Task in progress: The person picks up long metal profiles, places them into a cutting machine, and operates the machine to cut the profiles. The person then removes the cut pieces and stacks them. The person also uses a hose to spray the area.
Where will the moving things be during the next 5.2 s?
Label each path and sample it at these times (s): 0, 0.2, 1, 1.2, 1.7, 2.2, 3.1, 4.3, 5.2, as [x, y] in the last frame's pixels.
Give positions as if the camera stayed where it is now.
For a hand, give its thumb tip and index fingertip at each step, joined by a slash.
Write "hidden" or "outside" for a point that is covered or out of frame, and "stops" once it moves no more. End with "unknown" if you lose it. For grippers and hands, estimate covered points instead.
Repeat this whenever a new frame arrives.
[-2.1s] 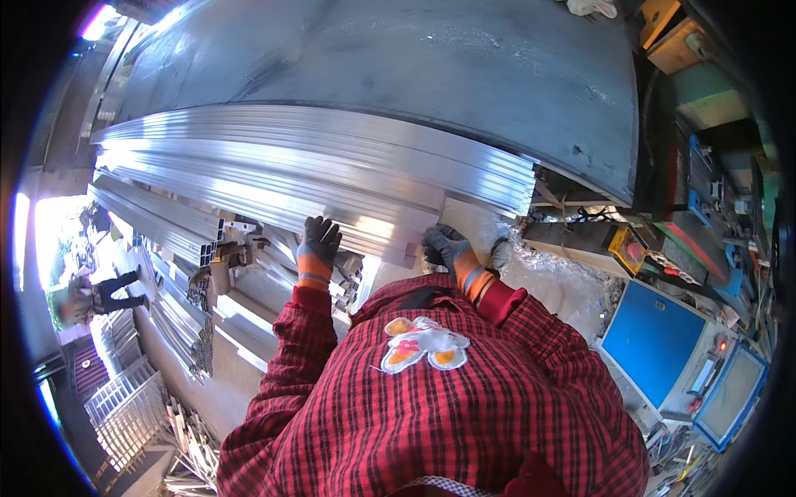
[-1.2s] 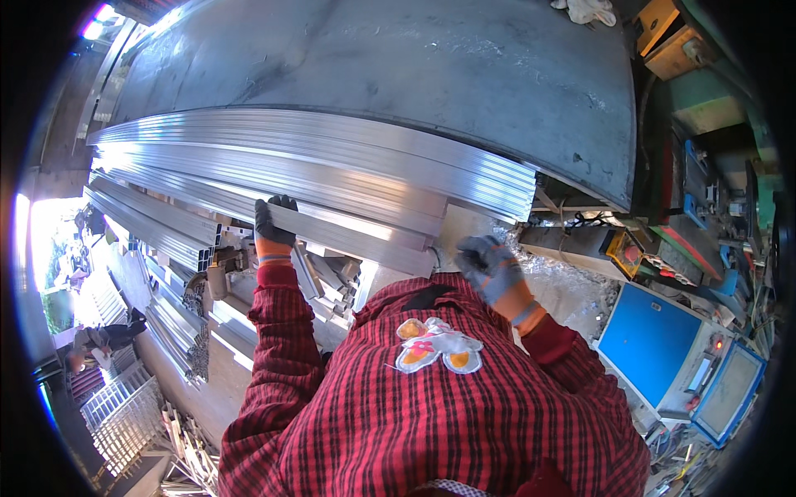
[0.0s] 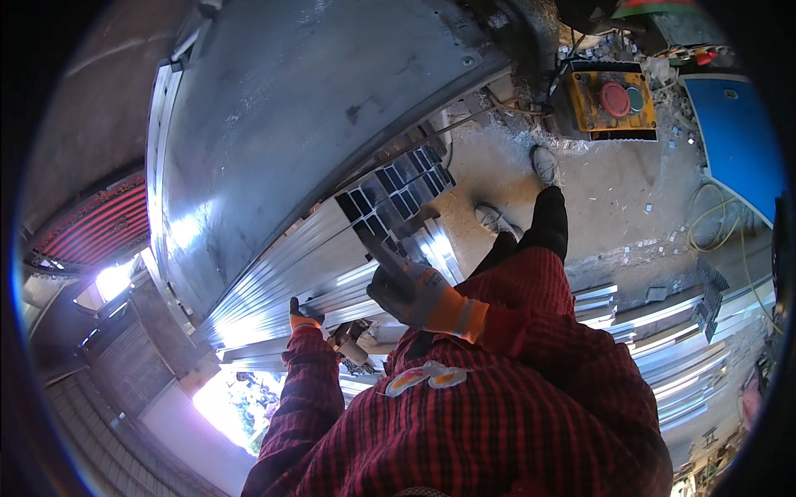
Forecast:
right hand: [381, 294]/[373, 268] [391, 287]/[384, 260] [412, 273]/[406, 258] [410, 271]/[404, 257] [427, 242]/[430, 232] [427, 244]/[421, 230] [440, 224]/[445, 198] [391, 300]/[386, 276] [415, 271]/[406, 255]

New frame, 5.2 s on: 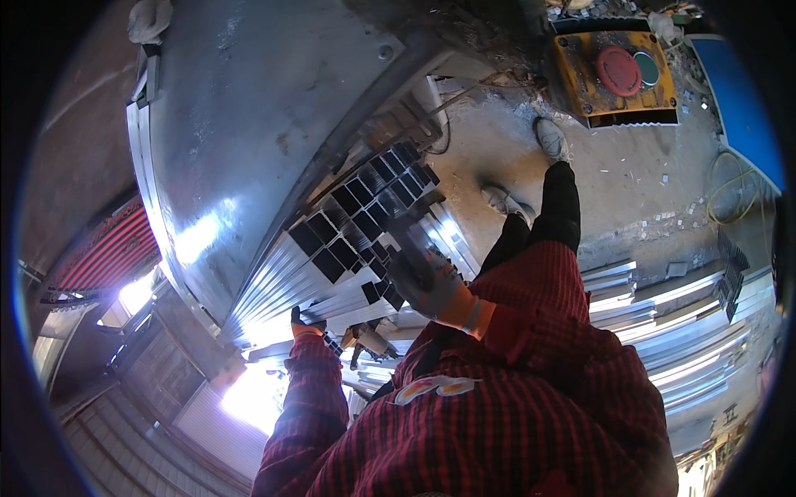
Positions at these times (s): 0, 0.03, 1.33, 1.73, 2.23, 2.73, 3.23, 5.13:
left hand: [295, 305]/[304, 304] [295, 304]/[303, 305] [296, 301]/[301, 308] [305, 305]/[321, 296] [296, 298]/[311, 289] [313, 324]/[321, 303] [422, 318]/[424, 303] [388, 325]/[396, 304]
right hand: [406, 278]/[394, 263] [406, 279]/[395, 263] [428, 224]/[428, 212] [429, 275]/[419, 256] [361, 318]/[322, 284] [345, 299]/[337, 267] [364, 274]/[332, 264] [379, 256]/[343, 235]

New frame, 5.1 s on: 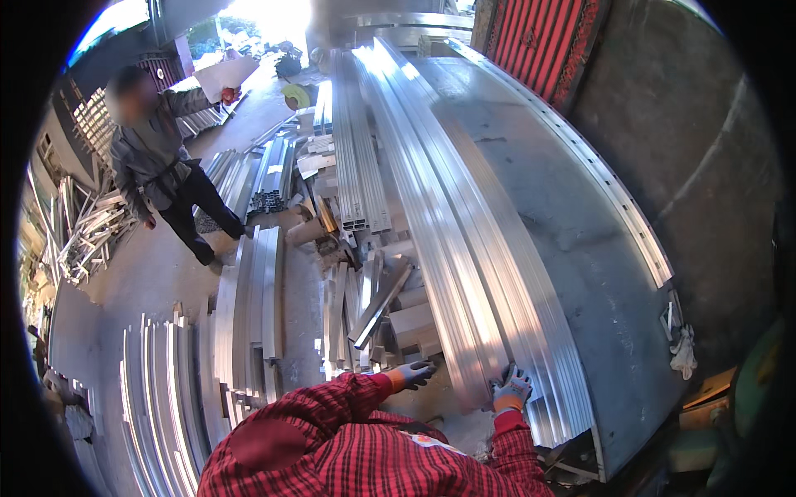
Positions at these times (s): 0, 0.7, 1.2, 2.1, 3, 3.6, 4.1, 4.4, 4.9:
long ribbed aluminum profile: hidden hidden hidden hidden hidden [450, 239] [452, 228] [443, 215] [437, 231]
left hand: [428, 367]/[431, 368] [464, 385]/[464, 383] [429, 369]/[433, 365] [291, 436]/[294, 441] [370, 348]/[371, 349] [468, 359]/[466, 355] [446, 249]/[456, 256] [452, 216]/[455, 227] [483, 330]/[491, 332]
right hand: [492, 384]/[518, 366] [514, 323]/[533, 295] [526, 303]/[542, 275] [472, 241]/[485, 223] [514, 273]/[525, 257] [491, 370]/[510, 347] [511, 369]/[499, 364] [478, 385]/[492, 366] [473, 463]/[493, 454]

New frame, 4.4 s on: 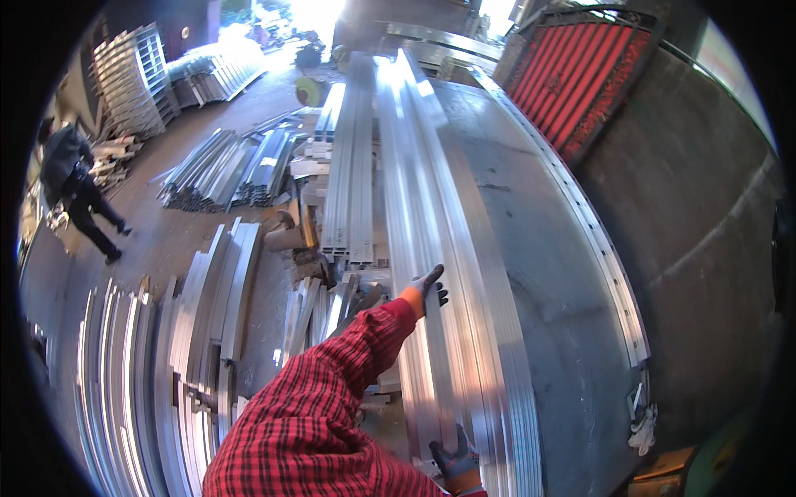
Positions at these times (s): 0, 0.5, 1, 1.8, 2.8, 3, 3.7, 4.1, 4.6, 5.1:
long ribbed aluminum profile: [428, 267] [418, 283] [455, 385] [480, 483] outside outside [539, 475] [542, 455] [580, 454] [584, 437]
left hand: [437, 267]/[437, 277] [447, 403]/[456, 403] [539, 348]/[578, 333] outside unknown
right hand: [432, 447]/[450, 429] outside outside [407, 495]/outside outside outside outside outside outside [589, 463]/[602, 459]

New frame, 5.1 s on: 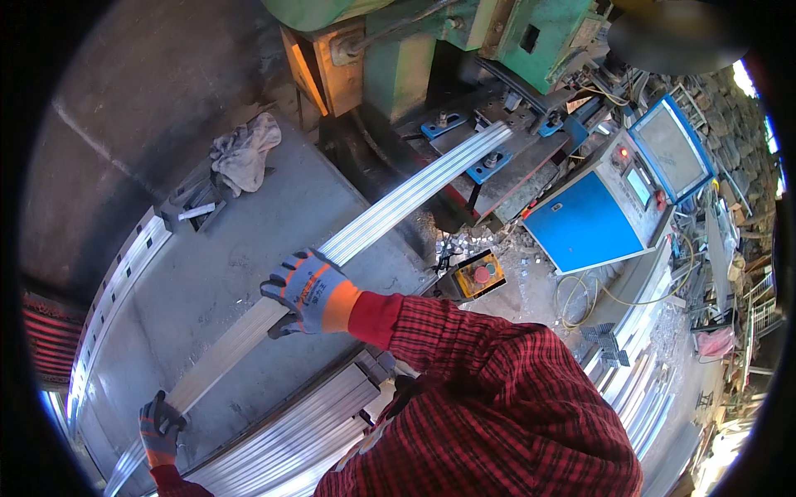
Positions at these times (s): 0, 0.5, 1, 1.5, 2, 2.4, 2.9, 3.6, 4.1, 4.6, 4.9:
long ribbed aluminum profile: [261, 318] [273, 287] [275, 277] [280, 298] [271, 277] [289, 273] [295, 279] [287, 306] [292, 280] [286, 279] [302, 279]
left hand: [177, 432]/[162, 399] [181, 396]/[173, 368] [180, 380]/[174, 353] [190, 395]/[185, 367] [173, 373]/[171, 346] [195, 370]/[189, 343] [197, 376]/[191, 350] [192, 395]/[185, 380] [196, 377]/[180, 362] [187, 375]/[173, 359] [198, 381]/[184, 364]
right hand: [286, 327]/[276, 290] [295, 295]/[288, 265] [291, 285]/[283, 259] [305, 296]/[293, 271] [288, 283]/[279, 256] [308, 278]/[300, 251] [314, 276]/[303, 253] [312, 295]/[302, 269] [312, 271]/[297, 247] [312, 263]/[295, 243] [322, 269]/[311, 245]

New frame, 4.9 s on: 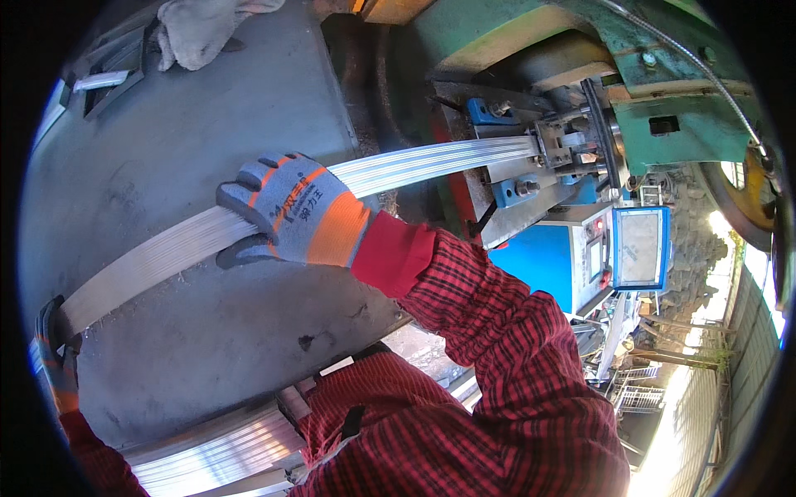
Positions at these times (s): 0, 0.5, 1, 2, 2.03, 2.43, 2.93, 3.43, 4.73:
long ribbed aluminum profile: [211, 232] [271, 209] [319, 190] [344, 181] [316, 194] [304, 195] [309, 194] [310, 167] [462, 173]
left hand: [66, 344]/[51, 317] [77, 330]/[65, 298] [110, 313]/[92, 274] [166, 275]/[162, 229] [170, 271]/[166, 225] [181, 269]/[177, 217] [217, 247]/[208, 188] [207, 228]/[203, 170] [420, 349]/[428, 323]
right hand: [251, 248]/[244, 197] [297, 217]/[291, 181] [367, 202]/[360, 150] [364, 215]/[352, 155] [353, 219]/[342, 157] [310, 219]/[299, 180] [329, 237]/[323, 179] [471, 325]/[475, 310] [441, 320]/[442, 297]

